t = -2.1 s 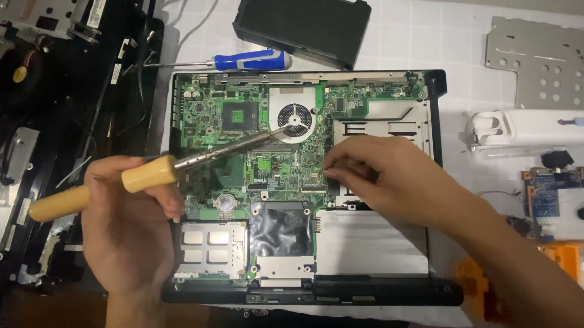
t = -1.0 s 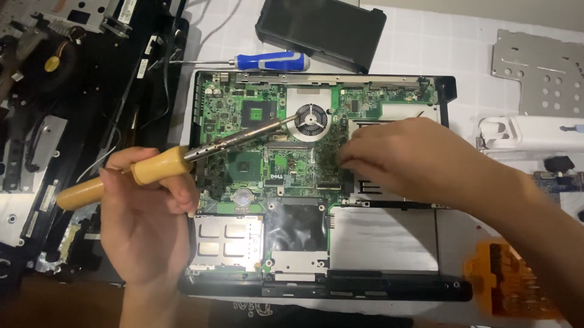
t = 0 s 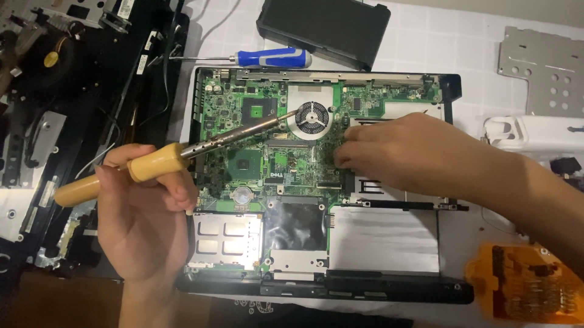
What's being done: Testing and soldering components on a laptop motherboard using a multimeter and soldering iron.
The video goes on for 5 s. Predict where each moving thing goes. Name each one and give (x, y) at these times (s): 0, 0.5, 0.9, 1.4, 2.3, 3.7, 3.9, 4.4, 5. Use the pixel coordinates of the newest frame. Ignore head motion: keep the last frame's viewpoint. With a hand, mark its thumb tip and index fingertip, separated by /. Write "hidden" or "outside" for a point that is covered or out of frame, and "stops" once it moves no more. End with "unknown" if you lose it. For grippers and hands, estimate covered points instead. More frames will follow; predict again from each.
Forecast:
soldering iron with wooden handle: (171, 159) (165, 156) (164, 157) (166, 156) (188, 180) stops
left hand: (104, 171)/(151, 156) (97, 171)/(143, 154) (97, 171)/(141, 155) (97, 170)/(143, 154) (167, 162)/(177, 176) stops
right hand: (364, 161)/(341, 160) (319, 174)/(312, 173) (321, 179)/(308, 173) (349, 169)/(311, 174) (370, 144)/(393, 177) (368, 153)/(384, 182) (368, 153)/(383, 180) (367, 153)/(378, 176) (367, 152)/(379, 179)

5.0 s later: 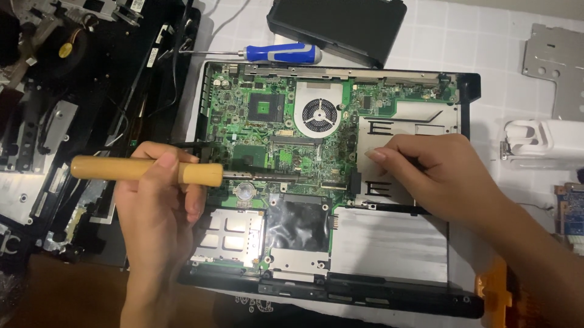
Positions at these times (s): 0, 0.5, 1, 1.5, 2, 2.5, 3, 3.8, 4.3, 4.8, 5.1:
soldering iron with wooden handle: (195, 173) (195, 173) (196, 174) (194, 173) (194, 173) (194, 172) (194, 171) (184, 165) (186, 165) (184, 162) (179, 153)
small amber piece: hidden hidden hidden hidden hidden hidden hidden (430, 128) (403, 135) (406, 117) (404, 120)
left hand: (172, 154)/(184, 168) (172, 155)/(183, 168) (170, 154)/(184, 167) (170, 155)/(184, 168) (170, 155)/(183, 168) (170, 153)/(182, 166) (167, 154)/(182, 166) (130, 160)/(162, 161) (131, 161)/(165, 162) (128, 158)/(166, 156) (132, 155)/(162, 152)
right hand: (378, 153)/(389, 181) (378, 153)/(387, 180) (379, 154)/(391, 180) (378, 154)/(386, 181) (379, 154)/(385, 180) (377, 156)/(380, 177) (378, 155)/(383, 178) (415, 134)/(416, 110) (390, 146)/(401, 112) (403, 121)/(399, 112) (402, 120)/(399, 107)

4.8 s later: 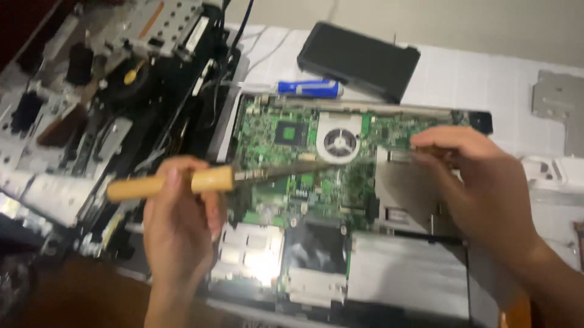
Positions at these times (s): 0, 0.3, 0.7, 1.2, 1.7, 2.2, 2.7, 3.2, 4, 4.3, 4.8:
soldering iron with wooden handle: (220, 179) (216, 171) (224, 175) (228, 174) (233, 177) (147, 182) (83, 203) (162, 183) (177, 228) (184, 219) (193, 214)
small amber piece: (423, 149) (422, 152) (421, 157) (411, 162) (402, 166) (392, 174) (337, 173) (302, 136) (278, 150) (277, 154) (277, 155)
left hand: (174, 172)/(205, 173) (178, 169)/(202, 169) (186, 175)/(206, 171) (197, 175)/(213, 166) (203, 176)/(219, 170) (117, 203)/(124, 182) (37, 238)/(47, 214) (138, 204)/(144, 186) (157, 243)/(150, 240) (168, 230)/(165, 224) (178, 219)/(180, 213)
right hand: (421, 154)/(417, 145) (420, 152)/(417, 140) (416, 173)/(417, 150) (413, 174)/(408, 154) (402, 176)/(402, 163) (399, 185)/(392, 176) (350, 181)/(341, 169) (314, 141)/(307, 134) (287, 152)/(279, 146) (288, 153)/(276, 145) (289, 156)/(277, 150)

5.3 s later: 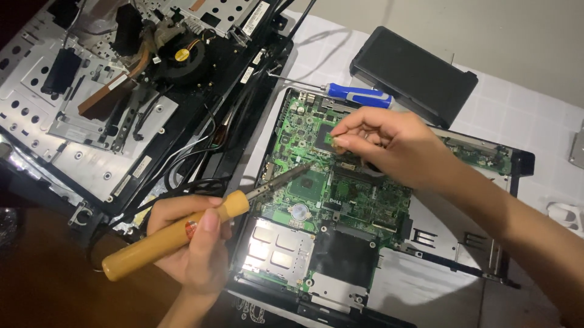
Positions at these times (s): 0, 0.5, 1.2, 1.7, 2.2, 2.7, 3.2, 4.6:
soldering iron with wooden handle: (227, 208) (223, 206) (233, 205) (236, 205) (239, 206) (241, 207) (242, 208) (236, 208)
small amber piece: (337, 146) (330, 155) (325, 161) (320, 164) (321, 165) (321, 165) (323, 166) (520, 212)
left hand: (210, 216)/(211, 206) (207, 214)/(206, 206) (220, 209)/(219, 202) (225, 209)/(223, 202) (228, 211)/(229, 201) (230, 212)/(231, 202) (230, 213)/(231, 204) (222, 211)/(218, 206)
right hand: (342, 145)/(333, 141) (340, 160)/(333, 152) (331, 161)/(322, 157) (327, 164)/(320, 162) (327, 163)/(321, 163) (327, 162)/(321, 162) (327, 162)/(323, 162) (536, 218)/(537, 198)

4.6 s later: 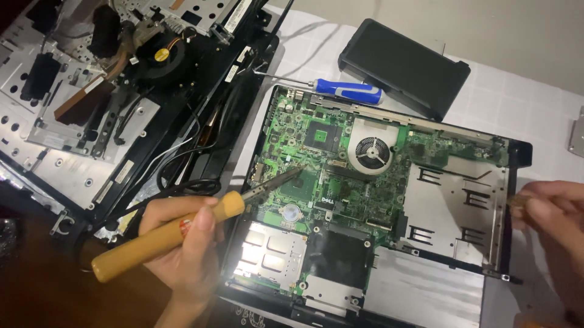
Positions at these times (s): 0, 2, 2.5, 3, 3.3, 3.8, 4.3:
soldering iron with wooden handle: (223, 209) (168, 182) (201, 204) (218, 205) stops
small amber piece: (517, 202) outside hidden hidden hidden hidden hidden
left hand: (208, 212)/(205, 207) (170, 184)/(152, 188) (177, 209)/(177, 199) (200, 207)/(198, 204) (205, 204)/(201, 204) (198, 207)/(198, 202) (198, 204)/(198, 198)
right hand: (533, 207)/(534, 187) outside outside (539, 306)/(578, 246) (455, 262)/(458, 219) (502, 227)/(503, 192) (349, 108)/(349, 72)

